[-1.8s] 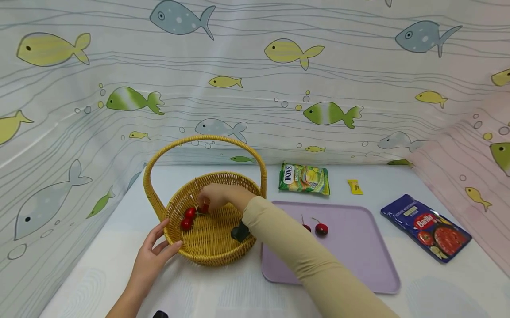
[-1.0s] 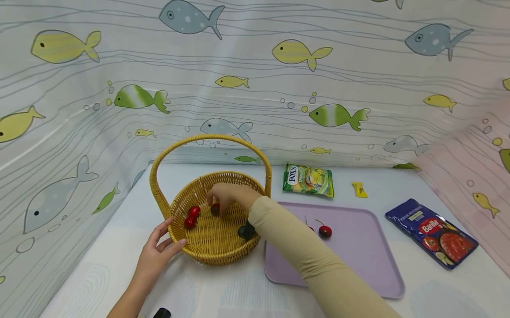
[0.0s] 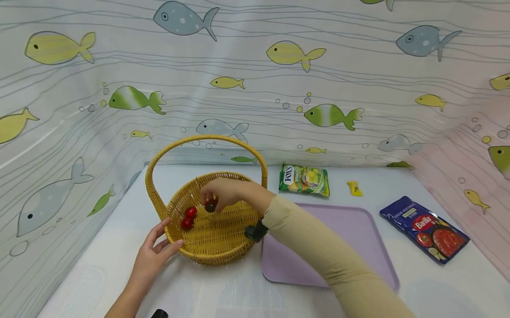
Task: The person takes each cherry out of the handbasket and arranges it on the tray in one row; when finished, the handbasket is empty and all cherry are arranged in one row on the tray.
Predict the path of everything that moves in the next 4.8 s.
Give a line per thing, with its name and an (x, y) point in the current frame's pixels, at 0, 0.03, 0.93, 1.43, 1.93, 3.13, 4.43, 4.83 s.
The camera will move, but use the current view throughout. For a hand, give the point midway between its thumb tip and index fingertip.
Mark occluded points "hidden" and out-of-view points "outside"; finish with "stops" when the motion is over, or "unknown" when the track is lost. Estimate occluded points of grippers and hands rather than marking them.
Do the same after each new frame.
dark red cherry: (210, 205) (211, 206) (250, 218) (277, 224) (302, 224) (338, 233) stops
right hand: (204, 211) (205, 211) (244, 225) (271, 231) (297, 229) (332, 239) (332, 229) (320, 219)

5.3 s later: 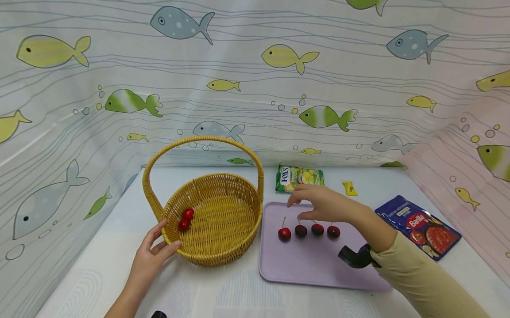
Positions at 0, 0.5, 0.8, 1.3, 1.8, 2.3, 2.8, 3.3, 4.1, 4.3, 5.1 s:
red cherry: (183, 225) (183, 225) (183, 225) (183, 225) (183, 225) (183, 225) (183, 225) (183, 225) (190, 237) (191, 236) (205, 218)
right hand: (289, 216) (267, 216) (251, 215) (223, 217) (202, 213) (189, 216) (181, 226) (181, 230) (187, 241) (189, 242) (200, 223)

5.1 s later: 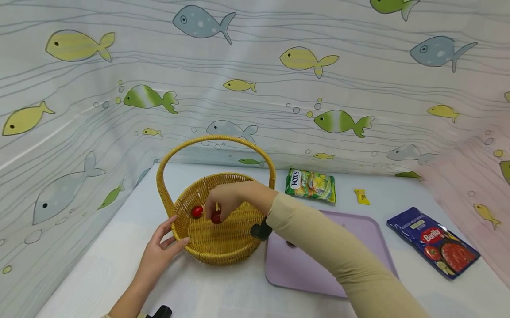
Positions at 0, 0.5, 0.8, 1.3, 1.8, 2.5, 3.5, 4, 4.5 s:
red cherry: (217, 217) (246, 219) (266, 218) (292, 223) (315, 226) (343, 233) (360, 241) stops
right hand: (209, 221) (238, 221) (258, 223) (283, 227) (307, 230) (336, 236) (354, 245) (357, 244) (349, 229)

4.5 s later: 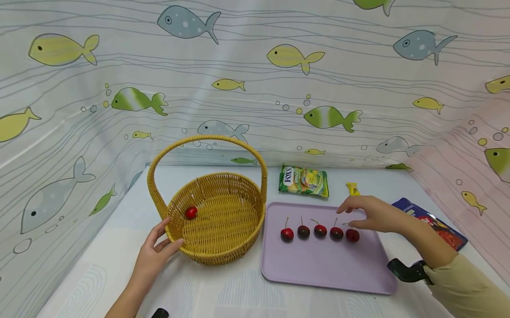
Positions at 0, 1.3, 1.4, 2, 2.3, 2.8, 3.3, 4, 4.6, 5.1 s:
red cherry: (191, 213) (191, 213) (191, 213) (191, 213) (191, 213) (191, 213) (192, 215) (199, 224) (201, 223) (206, 220)
right hand: (339, 222) (269, 213) (262, 214) (229, 215) (209, 212) (193, 213) (191, 216) (193, 223) (195, 225) (202, 223)

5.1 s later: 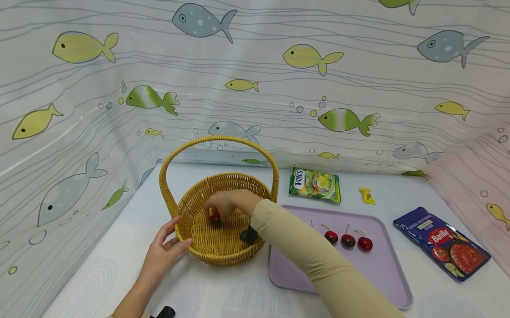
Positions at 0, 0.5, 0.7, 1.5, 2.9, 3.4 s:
red cherry: (214, 218) (221, 210) (230, 214) (291, 221) (379, 239) (383, 246)
right hand: (211, 221) (216, 216) (225, 219) (286, 226) (374, 242) (379, 248)

